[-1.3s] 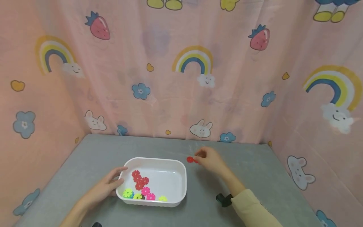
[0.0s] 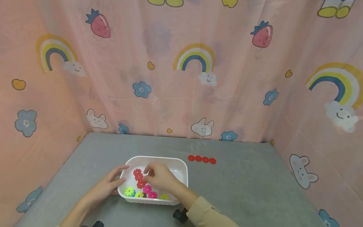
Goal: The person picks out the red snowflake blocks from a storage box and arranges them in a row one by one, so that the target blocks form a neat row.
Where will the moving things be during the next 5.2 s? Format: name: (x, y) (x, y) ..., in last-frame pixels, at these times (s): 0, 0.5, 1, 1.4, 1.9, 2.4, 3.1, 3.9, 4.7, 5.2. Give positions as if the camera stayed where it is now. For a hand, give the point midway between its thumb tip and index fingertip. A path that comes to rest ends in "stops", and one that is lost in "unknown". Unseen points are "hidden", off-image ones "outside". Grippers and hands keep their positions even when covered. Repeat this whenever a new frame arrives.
red snowflake block: (141, 185) (141, 184) (141, 184) (142, 184) (145, 181) (157, 177) (183, 165) (212, 157) (220, 160) (220, 161)
right hand: (150, 177) (146, 182) (146, 185) (148, 184) (151, 180) (163, 175) (190, 163) (218, 156) (226, 159) (228, 156)

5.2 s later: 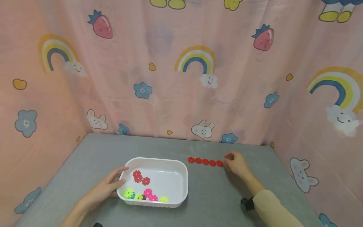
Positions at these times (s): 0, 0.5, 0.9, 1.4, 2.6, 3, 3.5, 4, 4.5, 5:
red snowflake block: (146, 181) (146, 181) (146, 181) (146, 181) (146, 181) (146, 181) (146, 181) (147, 183) (148, 180) (157, 175)
right hand: (228, 158) (221, 154) (209, 153) (188, 157) (153, 177) (150, 180) (151, 183) (152, 183) (155, 180) (164, 174)

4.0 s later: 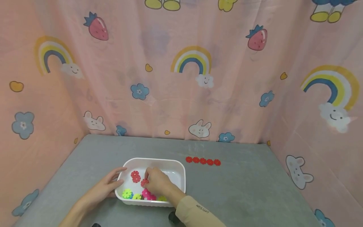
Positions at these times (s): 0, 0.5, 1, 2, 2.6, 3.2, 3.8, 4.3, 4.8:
red snowflake block: (145, 183) (146, 180) (154, 175) (203, 157) (221, 157) (224, 162) stops
right hand: (150, 183) (153, 180) (162, 173) (208, 157) (226, 156) (231, 159) (227, 151) (208, 152) (187, 157)

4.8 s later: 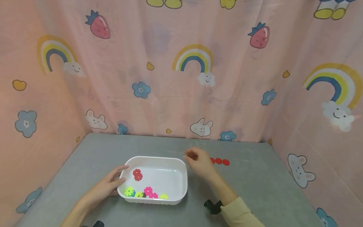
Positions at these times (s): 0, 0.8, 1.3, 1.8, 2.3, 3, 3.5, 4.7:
red snowflake block: (138, 177) (138, 177) (138, 177) (138, 177) (138, 177) (142, 181) (147, 177) (186, 161)
right hand: (189, 155) (159, 163) (151, 170) (145, 176) (144, 178) (147, 181) (151, 177) (192, 160)

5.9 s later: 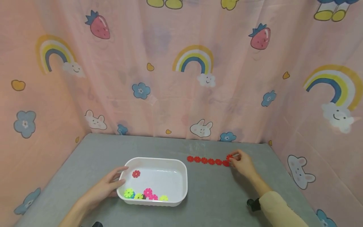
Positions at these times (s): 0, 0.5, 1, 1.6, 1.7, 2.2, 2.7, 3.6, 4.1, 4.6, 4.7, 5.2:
red snowflake block: (230, 158) (233, 163) stops
red snowflake block: (136, 174) (136, 174) (136, 174) (136, 174) (136, 174) (136, 174) (136, 174) (136, 174) (136, 174) (136, 179) (136, 182) (136, 185)
right hand: (234, 156) (239, 161) (239, 159) (217, 157) (211, 158) (186, 160) (165, 164) (146, 172) (142, 176) (142, 180) (142, 182) (144, 185)

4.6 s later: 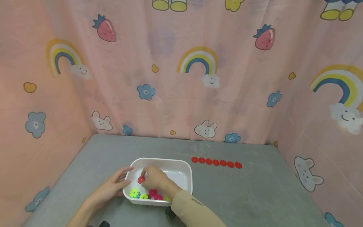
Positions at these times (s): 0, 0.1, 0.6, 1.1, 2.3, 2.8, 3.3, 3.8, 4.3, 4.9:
red snowflake block: (141, 180) (141, 182) (141, 185) (142, 184) (163, 175) (190, 166) (215, 164) (235, 161) (246, 161) (246, 165)
right hand: (148, 181) (147, 182) (149, 185) (150, 183) (170, 173) (197, 164) (222, 163) (240, 160) (252, 160) (253, 163)

